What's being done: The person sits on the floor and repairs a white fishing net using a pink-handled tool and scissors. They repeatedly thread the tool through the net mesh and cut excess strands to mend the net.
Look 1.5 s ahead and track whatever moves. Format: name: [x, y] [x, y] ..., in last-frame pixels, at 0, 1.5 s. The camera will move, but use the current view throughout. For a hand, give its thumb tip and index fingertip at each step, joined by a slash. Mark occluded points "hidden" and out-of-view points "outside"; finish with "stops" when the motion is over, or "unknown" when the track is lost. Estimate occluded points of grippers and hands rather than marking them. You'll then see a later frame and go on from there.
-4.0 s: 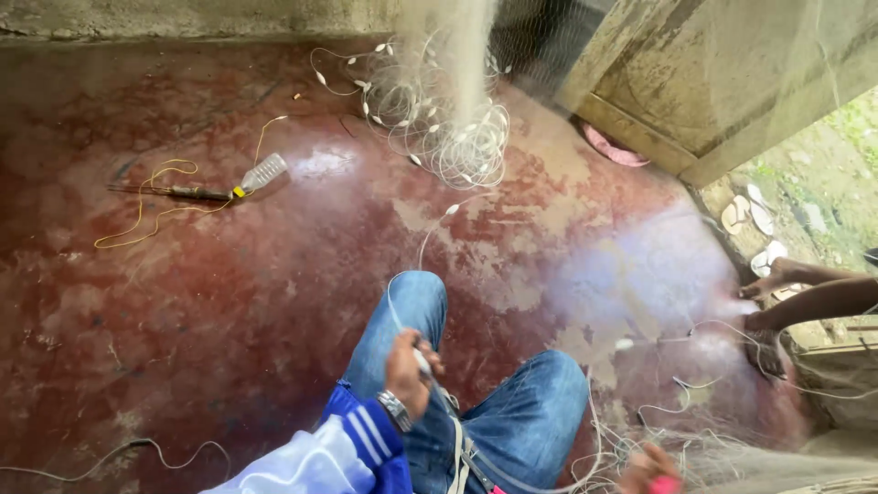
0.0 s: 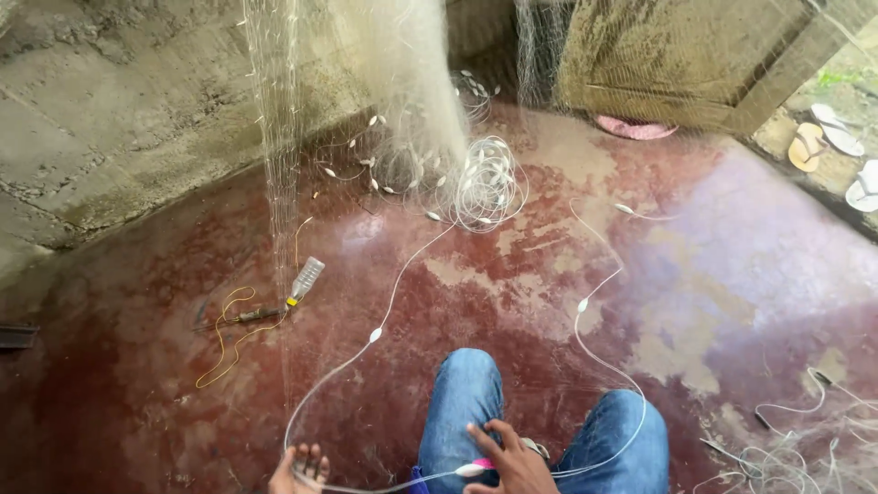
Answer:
white fishing net with float line: [377, 483] [528, 449]
left hand: [290, 442]/[298, 442] [512, 460]/[552, 389]
right hand: [463, 486]/[470, 424] outside

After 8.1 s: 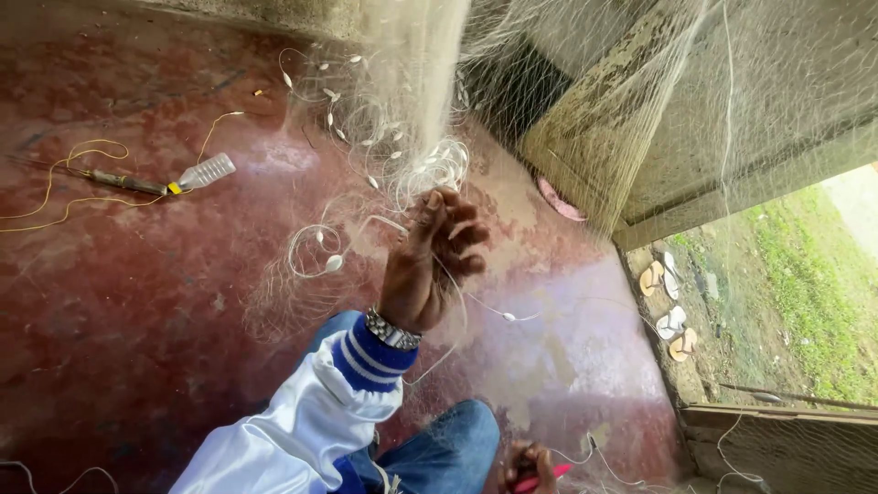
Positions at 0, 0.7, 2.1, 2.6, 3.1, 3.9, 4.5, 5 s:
white fishing net with float line: [384, 244] [379, 247] [382, 286] [387, 291] [373, 270] [384, 272] [383, 271] [374, 271]
pink-handled scissors: [539, 479] hidden [529, 325] [533, 321] [585, 341] [513, 330] stops
left hand: [434, 197]/[455, 202] [466, 262]/[467, 221] [481, 288]/[486, 268] [486, 288]/[499, 259] [451, 251]/[463, 232] [473, 266]/[475, 248] [475, 275]/[478, 245] [467, 273]/[477, 245]
right hand: [552, 454]/[532, 455] [481, 468]/[478, 453] [519, 312]/[511, 299] [518, 306]/[508, 299] [574, 332]/[567, 321] [502, 312]/[494, 300] [504, 304]/[499, 296] [500, 300]/[494, 300]

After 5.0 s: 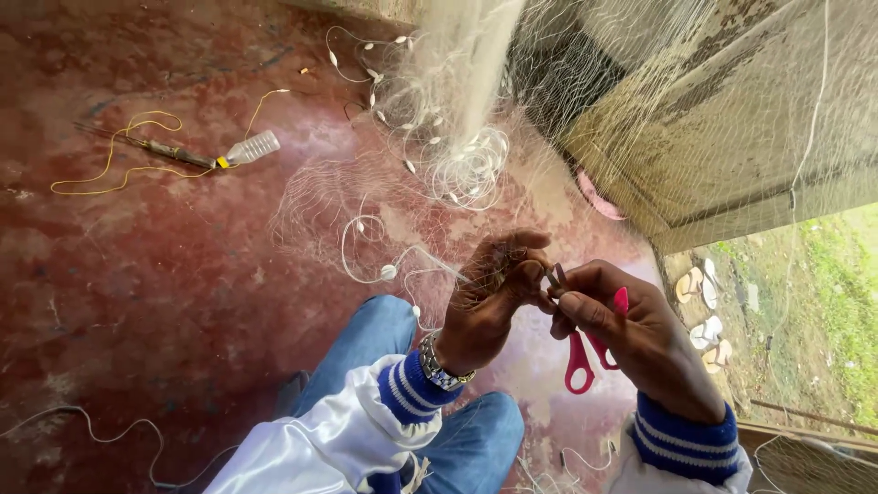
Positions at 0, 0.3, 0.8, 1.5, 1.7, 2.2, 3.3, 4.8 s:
white fishing net with float line: [436, 261] [436, 260] [434, 263] [434, 259] [425, 246] [460, 245] [453, 252] [478, 264]
pink-handled scissors: [582, 327] [576, 322] [574, 317] [577, 317] [584, 384] [502, 465] [508, 474] [508, 474]
pink netting needle: hidden hidden hidden hidden hidden hidden [582, 339] [727, 322]
left hand: [535, 270]/[545, 241] [538, 270]/[546, 242] [532, 269]/[540, 238] [533, 265]/[540, 232] [506, 243]/[508, 213] [494, 240]/[493, 210] [510, 251]/[520, 221] [553, 286]/[546, 238]
right hand: [566, 301]/[556, 300] [561, 301]/[552, 296] [560, 294]/[549, 287] [569, 292]/[555, 280] [578, 359]/[566, 352] [497, 458]/[509, 455] [593, 360]/[593, 342] [728, 330]/[719, 312]

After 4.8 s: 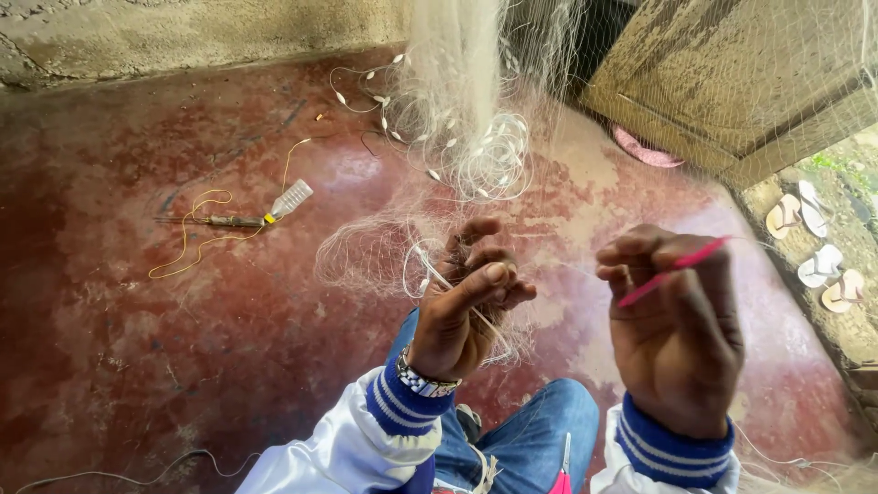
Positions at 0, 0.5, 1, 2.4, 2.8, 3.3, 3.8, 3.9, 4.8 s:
white fishing net with float line: [425, 268] [424, 266] [421, 268] [442, 273] [444, 272] [445, 274] [436, 275] stops
pink netting needle: [672, 272] [823, 282] hidden [596, 273] [595, 276] [591, 276] [546, 250] [542, 259] [549, 305]
left hand: [502, 272]/[494, 224] [493, 266]/[488, 218] [492, 270]/[483, 221] [502, 258]/[510, 252] [506, 266]/[519, 259] [511, 267]/[517, 262] stops
right hand: [674, 280]/[662, 263] [844, 293]/[835, 275] [810, 289]/[780, 311] [556, 269]/[556, 265] [555, 271]/[556, 268] [552, 270]/[553, 266] [557, 256]/[554, 243] [557, 261]/[551, 250] [559, 313]/[546, 315]

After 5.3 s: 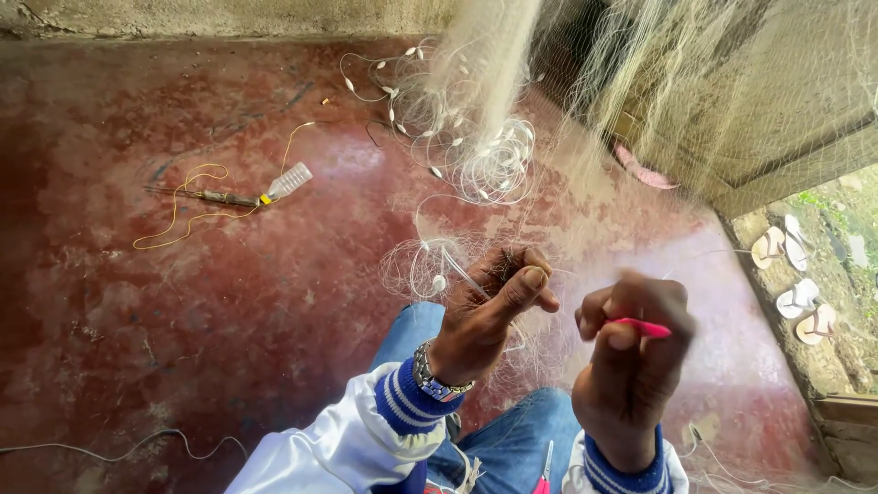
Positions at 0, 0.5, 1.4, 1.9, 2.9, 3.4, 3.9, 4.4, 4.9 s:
pink netting needle: [639, 328] [661, 357] [531, 367] [557, 280] [768, 398] [595, 335] [585, 349] [599, 391] [696, 352]
left hand: [537, 274]/[543, 271] [524, 269]/[534, 274] [521, 279]/[525, 286] [497, 267]/[519, 283] [526, 280]/[528, 258] [522, 275]/[542, 244] [517, 276]/[530, 266] [514, 271]/[530, 264] [506, 266]/[516, 262]
right hand: [618, 335]/[630, 286] [651, 351]/[653, 318] [551, 378]/[515, 341] [576, 292]/[572, 275] [736, 392]/[736, 366] [580, 337]/[574, 318] [570, 349]/[558, 335] [570, 384]/[554, 368] [637, 354]/[619, 339]

